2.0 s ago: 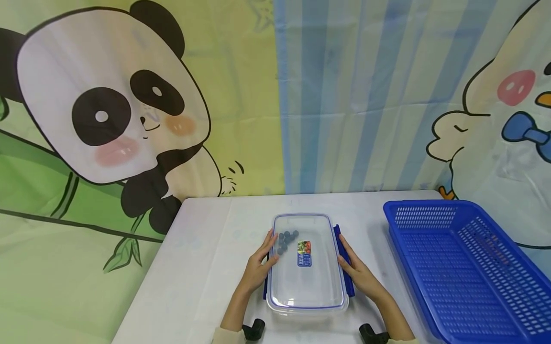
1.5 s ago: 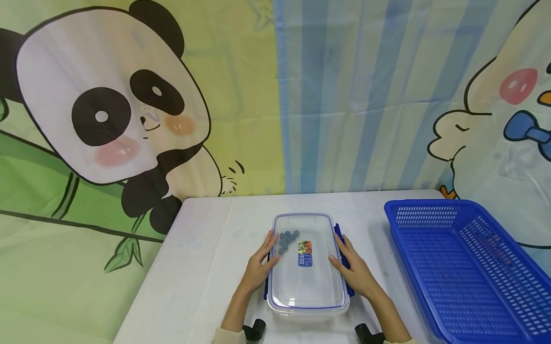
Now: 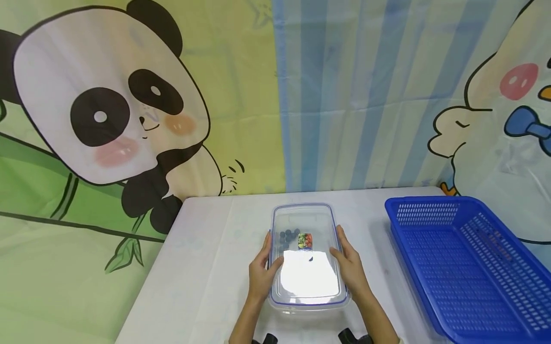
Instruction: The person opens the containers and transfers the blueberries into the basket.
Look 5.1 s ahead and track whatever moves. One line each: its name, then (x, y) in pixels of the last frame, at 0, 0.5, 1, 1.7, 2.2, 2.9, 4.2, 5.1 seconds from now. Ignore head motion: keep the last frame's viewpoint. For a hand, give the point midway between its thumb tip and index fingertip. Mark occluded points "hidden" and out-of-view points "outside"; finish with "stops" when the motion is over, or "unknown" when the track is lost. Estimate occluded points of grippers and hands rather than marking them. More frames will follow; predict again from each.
clear plastic lid with blue trim and label: (306, 253) (234, 241) (198, 257) (207, 265) stops
left hand: (273, 248) (202, 235) (170, 252) (183, 258) (185, 259) (220, 221) (274, 244) (271, 243)
right hand: (333, 237) (266, 225) (227, 244) (231, 253) (230, 255) (277, 230) (339, 239) (286, 249)

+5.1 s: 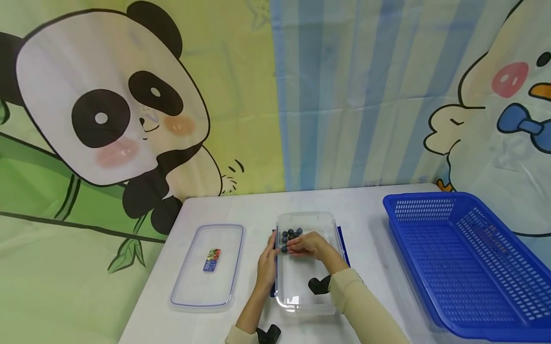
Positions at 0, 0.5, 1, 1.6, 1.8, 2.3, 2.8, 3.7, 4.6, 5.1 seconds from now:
blueberry: (284, 249) (284, 249) (284, 252) (286, 241) (294, 232) (384, 208) (430, 241) (433, 262) hidden hidden
right hand: (287, 247) (288, 249) (284, 251) (287, 240) (295, 229) (383, 208) (435, 239) (438, 262) (409, 216) (308, 215)

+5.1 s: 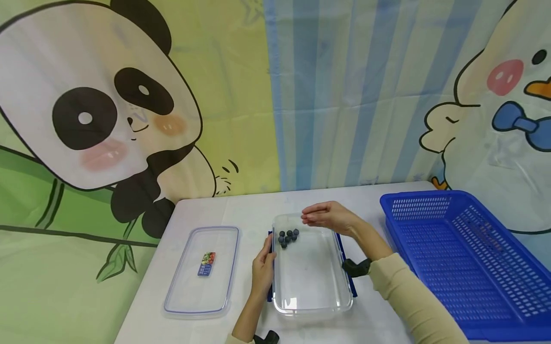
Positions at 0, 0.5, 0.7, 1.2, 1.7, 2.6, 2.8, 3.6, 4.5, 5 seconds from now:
blueberry: (283, 246) (283, 246) (283, 246) (283, 246) (283, 246) (283, 246) (283, 246) (280, 253) (322, 228) (414, 229)
right hand: (305, 217) (282, 240) (285, 244) (287, 244) (284, 246) (284, 245) (283, 246) (278, 251) (321, 225) (412, 229)

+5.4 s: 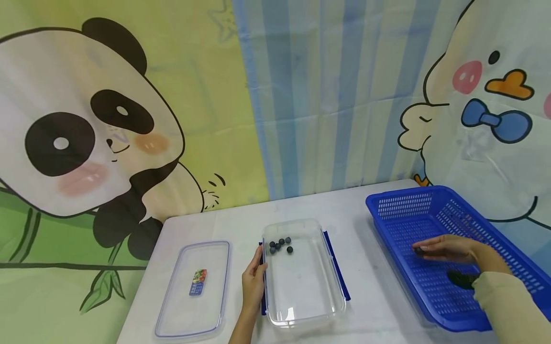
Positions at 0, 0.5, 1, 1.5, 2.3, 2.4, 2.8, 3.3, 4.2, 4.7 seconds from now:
blueberry: (289, 249) (289, 249) (289, 249) (289, 249) (289, 249) (289, 249) (289, 251) (287, 254) (282, 292) (282, 292)
right hand: (420, 250) (426, 253) (394, 226) (299, 225) (287, 246) (288, 247) (288, 245) (284, 244) (281, 254) (285, 276)

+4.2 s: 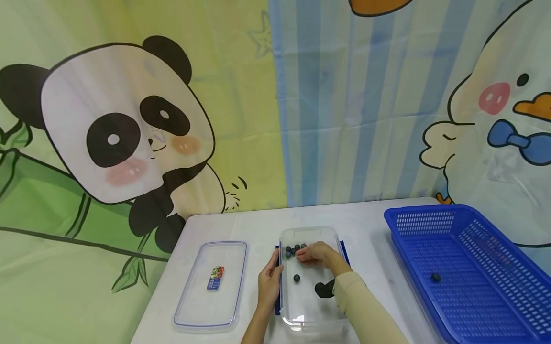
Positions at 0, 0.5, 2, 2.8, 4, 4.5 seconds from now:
blueberry: (297, 278) (297, 278) (290, 307) (288, 313) (388, 239) (444, 264)
right hand: (296, 257) (299, 279) (292, 302) (289, 308) (386, 240) (450, 264)

